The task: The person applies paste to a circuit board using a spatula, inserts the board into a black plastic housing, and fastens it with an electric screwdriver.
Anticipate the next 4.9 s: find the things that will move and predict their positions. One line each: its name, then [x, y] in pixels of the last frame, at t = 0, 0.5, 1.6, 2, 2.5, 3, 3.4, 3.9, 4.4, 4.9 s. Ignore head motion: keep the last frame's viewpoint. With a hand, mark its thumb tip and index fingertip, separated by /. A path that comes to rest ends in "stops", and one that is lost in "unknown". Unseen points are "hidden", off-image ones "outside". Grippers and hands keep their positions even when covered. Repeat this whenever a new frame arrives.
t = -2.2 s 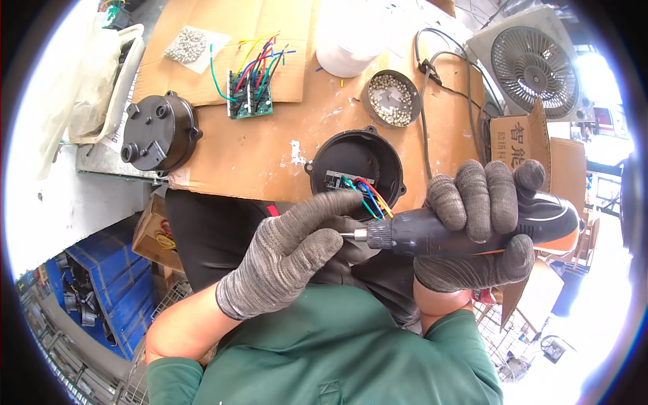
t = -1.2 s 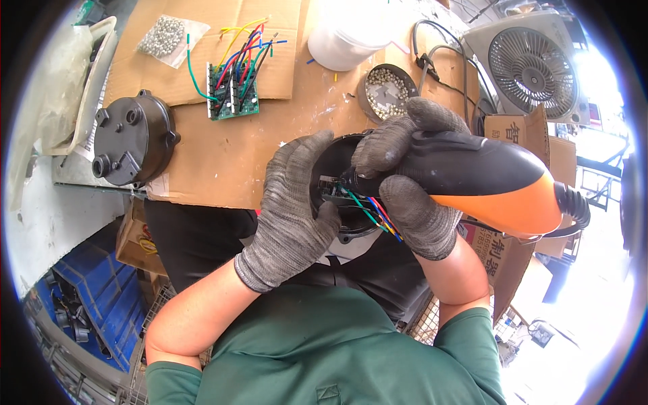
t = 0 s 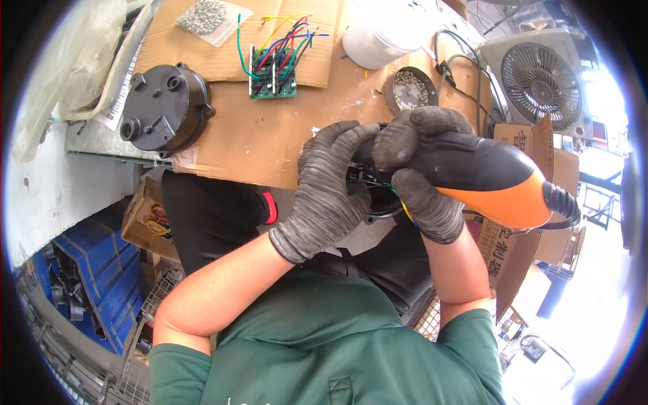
orange and black electric screwdriver: [468, 172] [470, 179] [493, 169] [459, 166] [425, 140] [456, 162] [541, 146] [468, 111] [487, 135] [502, 153]
round black housing with wired board: [369, 174] [358, 177] [346, 172] [329, 183] [314, 193] [332, 198] [355, 161] [334, 149] [169, 303] [62, 309]
left hand: [353, 184]/[370, 134] [355, 179]/[365, 131] [347, 182]/[340, 124] [329, 177]/[329, 142] [306, 158]/[300, 124] [321, 161]/[331, 136] [343, 171]/[333, 117] [312, 187]/[319, 163] [191, 323]/[165, 331] [61, 302]/[67, 306]
right hand: [398, 185]/[413, 102] [383, 187]/[390, 105] [429, 177]/[448, 102] [425, 202]/[412, 141] [373, 187]/[385, 143] [406, 213]/[408, 161] [500, 156]/[488, 106] [456, 125]/[480, 107] [485, 124]/[485, 119] [481, 143]/[480, 132]

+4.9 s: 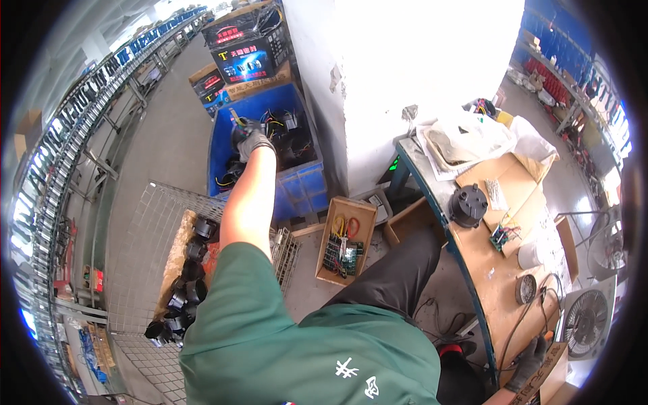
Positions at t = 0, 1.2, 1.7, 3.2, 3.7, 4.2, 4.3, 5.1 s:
round black plastic housing: [468, 205] [468, 203] [478, 203] [514, 302] stops
green circuit board with colored wires: [502, 240] [502, 240] [502, 240] [496, 247] [492, 309] [486, 318] [488, 319] [505, 321]
green circuit board with colored wires: [497, 234] [497, 234] [497, 234] [487, 235] [474, 300] [468, 309] [469, 309] [477, 217]
left hand: [253, 133]/[245, 140] [451, 206]/[455, 173] [463, 217]/[477, 180] [480, 244]/[479, 235] [479, 295]/[481, 283] [478, 302]/[474, 301] [479, 302]/[476, 301] [488, 217]/[493, 197]
right hand: [535, 336]/[537, 333] [446, 331]/[447, 327] [448, 322]/[449, 315] [501, 310]/[514, 302] [490, 299]/[485, 294] [487, 306]/[480, 300] [488, 308]/[481, 299] [507, 324]/[506, 311]

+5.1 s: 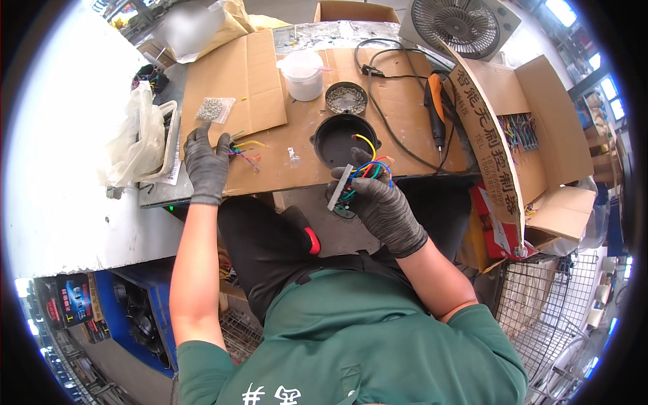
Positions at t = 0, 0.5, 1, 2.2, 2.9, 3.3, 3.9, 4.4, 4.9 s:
green circuit board with colored wires: [349, 189] [320, 213] [324, 239] [325, 193] [289, 192] [279, 189] [277, 175] [274, 172] [275, 155]
pink plastic spatula: [317, 69] [317, 69] [317, 69] [317, 69] [317, 69] [317, 69] [314, 63] [313, 53] [312, 82]
left hand: [231, 136]/[212, 122] [319, 217]/[324, 193] [328, 256]/[335, 249] [316, 206]/[313, 172] [277, 191]/[285, 184] [270, 187]/[277, 187] [272, 182]/[280, 183] [274, 183]/[279, 179] [270, 169]/[283, 168]
right hand: [363, 176]/[348, 162] [341, 212]/[331, 166] [338, 257]/[319, 208] [329, 220]/[348, 162] [336, 75]/[347, 61] [326, 57]/[330, 58] [329, 63]/[328, 65] [339, 50]/[343, 52] [362, 76]/[345, 74]

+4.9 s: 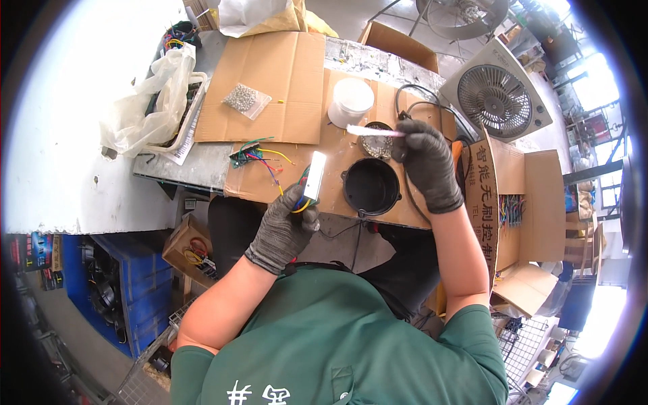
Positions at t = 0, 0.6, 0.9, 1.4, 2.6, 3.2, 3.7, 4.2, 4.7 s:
green circuit board with colored wires: [310, 182] [320, 202] [317, 204] [305, 192] [301, 194] [299, 192] [302, 196] [306, 193] [305, 189]
pink plastic spatula: [375, 132] [360, 175] [352, 187] [370, 98] [367, 97] [341, 171] [336, 185] [342, 182] [354, 96]
left hand: [296, 191]/[307, 192] [304, 211]/[321, 210] [301, 215]/[315, 217] [287, 198]/[304, 197] [292, 213]/[300, 200] [289, 202]/[296, 202] [288, 208]/[300, 207] [289, 203]/[304, 203] [294, 202]/[304, 195]
right hand: [413, 137]/[398, 128] [390, 172]/[379, 163] [382, 181]/[370, 174] [389, 103]/[384, 98] [387, 94]/[383, 99] [371, 173]/[361, 163] [364, 189]/[356, 181] [367, 186]/[362, 177] [371, 97]/[363, 92]

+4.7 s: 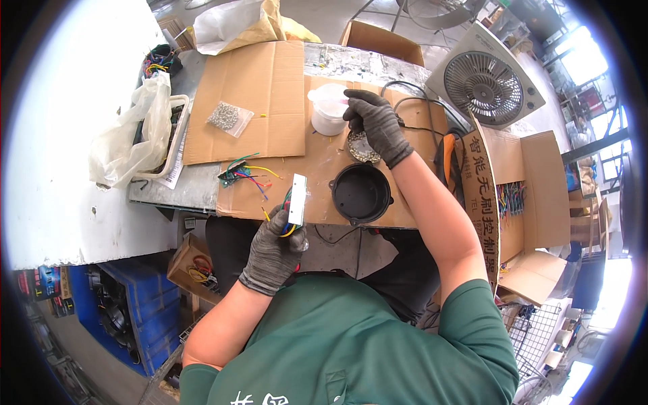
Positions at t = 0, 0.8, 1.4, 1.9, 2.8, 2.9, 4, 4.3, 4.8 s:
orange and black electric screwdriver: [447, 160] [447, 160] [447, 160] [447, 160] [448, 162] [448, 162] [471, 250] [444, 246] [442, 233]
green circuit board with colored wires: [295, 201] [365, 192] [366, 205] [357, 204] [356, 196] stops
pink plastic spatula: [336, 100] [350, 106] stops
left hand: [284, 216]/[293, 208] [353, 206]/[356, 196] [347, 216]/[365, 201] [344, 216]/[358, 198] [361, 150]/[372, 146] [362, 149]/[370, 146] [309, 217]/[319, 209] [339, 261]/[341, 253] [340, 257]/[347, 251]
right hand: [354, 100]/[346, 96] [375, 214]/[361, 212] [387, 209]/[375, 225] [418, 222]/[411, 218] [435, 183]/[452, 165] [436, 183]/[452, 160] [468, 266]/[470, 193] [448, 259]/[449, 194] [470, 248]/[452, 190]

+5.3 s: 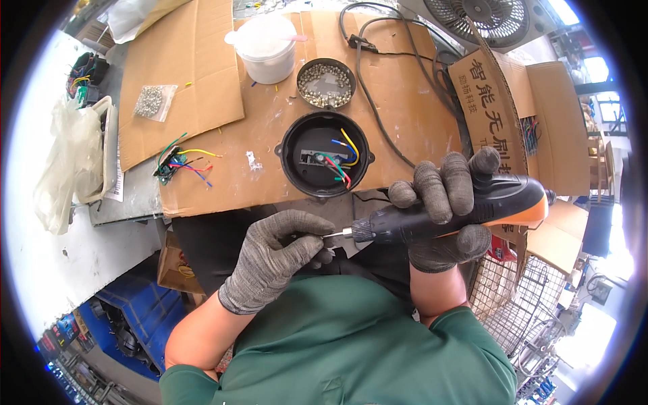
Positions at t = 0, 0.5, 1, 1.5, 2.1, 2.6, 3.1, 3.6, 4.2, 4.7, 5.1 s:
orange and black electric screwdriver: [456, 211] [453, 171] [433, 107] [382, 93] [373, 97] [405, 81] [323, 78] [327, 87] [318, 86] [308, 84] [341, 91]
round black plastic housing: [324, 154] [324, 154] [330, 154] [335, 155] [333, 154] [328, 155] [316, 171] [318, 166] [310, 162] [309, 168] [316, 166]
green circuit board with colored wires: [322, 159] [322, 159] [336, 160] [339, 163] [341, 165] [329, 161] [309, 162] [312, 157] [304, 150] [303, 158] [312, 155]
small silver screw: [325, 237] [329, 208] hidden hidden hidden hidden hidden hidden hidden hidden hidden
left hand: [318, 244]/[326, 231] [308, 209]/[324, 193] [307, 185]/[318, 152] [316, 175]/[316, 163] [321, 183]/[314, 164] [310, 172]/[315, 152] [299, 164]/[298, 150] [306, 163]/[298, 142] [298, 159]/[293, 144] [301, 161]/[294, 147] [307, 161]/[305, 147]
right hand: [471, 252]/[493, 143] [510, 197]/[498, 117] [442, 166]/[457, 78] [385, 162]/[404, 90] [363, 154]/[377, 81] [334, 117]/[338, 70] [316, 115]/[311, 79] [317, 142]/[309, 99] [326, 128]/[316, 87] [315, 122]/[304, 81] [344, 125]/[331, 78]

